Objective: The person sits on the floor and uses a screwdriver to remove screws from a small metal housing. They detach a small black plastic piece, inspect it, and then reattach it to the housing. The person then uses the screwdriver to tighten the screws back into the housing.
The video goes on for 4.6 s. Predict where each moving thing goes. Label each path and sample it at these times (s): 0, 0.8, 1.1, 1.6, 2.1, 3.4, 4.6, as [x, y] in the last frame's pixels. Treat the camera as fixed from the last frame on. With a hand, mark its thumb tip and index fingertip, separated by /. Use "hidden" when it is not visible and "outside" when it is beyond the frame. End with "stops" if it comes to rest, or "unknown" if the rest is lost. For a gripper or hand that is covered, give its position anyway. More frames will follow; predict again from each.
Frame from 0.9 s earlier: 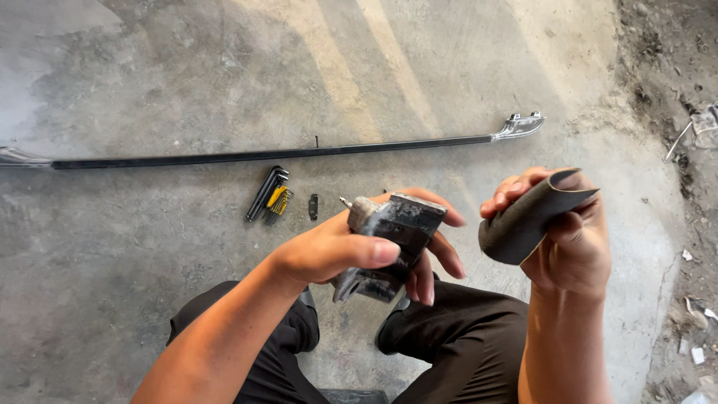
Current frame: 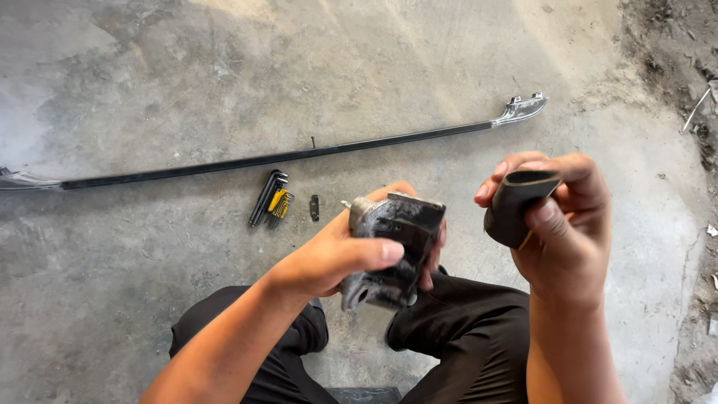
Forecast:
small metal housing: [393, 247] [401, 251] [405, 249] [397, 233] [384, 230] [396, 241] [412, 242]
folded dark sandpaper: [518, 205] [453, 238] [449, 243] [443, 230] [435, 215] [447, 224] [445, 212]
left hand: [394, 250]/[427, 220] [399, 291]/[438, 225] [405, 277]/[437, 224] [405, 261]/[426, 227] [401, 245]/[415, 219] [403, 269]/[406, 247] [420, 264]/[441, 221]
right hand: [540, 208]/[531, 187] [458, 240]/[452, 229] [458, 242]/[456, 234] [448, 221]/[444, 219] [445, 217]/[437, 214] [449, 227]/[460, 216] [438, 208]/[451, 205]

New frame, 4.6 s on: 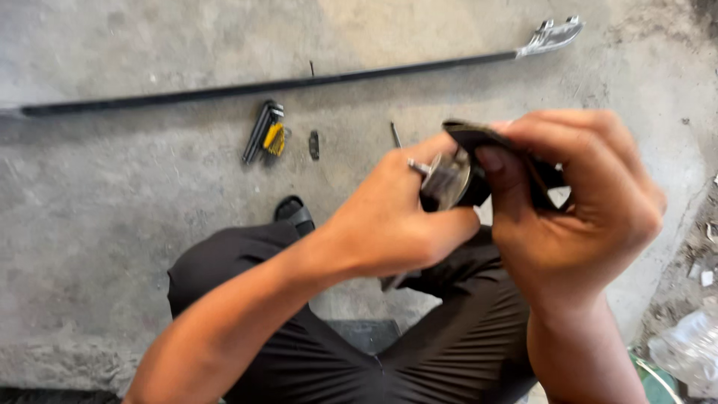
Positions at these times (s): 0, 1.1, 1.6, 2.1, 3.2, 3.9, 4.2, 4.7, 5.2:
small metal housing: [452, 182] [433, 171] [430, 168] [455, 199] [426, 167] [433, 167] [449, 181] [489, 242] [438, 198]
folded dark sandpaper: [499, 146] [498, 141] [495, 145] [505, 126] [474, 160] [470, 170] [476, 189] [546, 257] [476, 187]
left hand: [461, 208]/[489, 157] [441, 202]/[445, 179] [446, 199]/[453, 169] [472, 224]/[470, 195] [414, 124]/[410, 170] [428, 148]/[442, 161] [446, 171]/[458, 162] [472, 266]/[507, 210] [439, 161]/[457, 181]
right hand: [489, 141]/[509, 138] [487, 140]/[510, 132] [477, 137]/[499, 132] [498, 123]/[514, 112] [489, 150]/[485, 150] [479, 160]/[486, 158] [499, 177]/[492, 172] [578, 255]/[567, 262] [492, 180]/[492, 184]

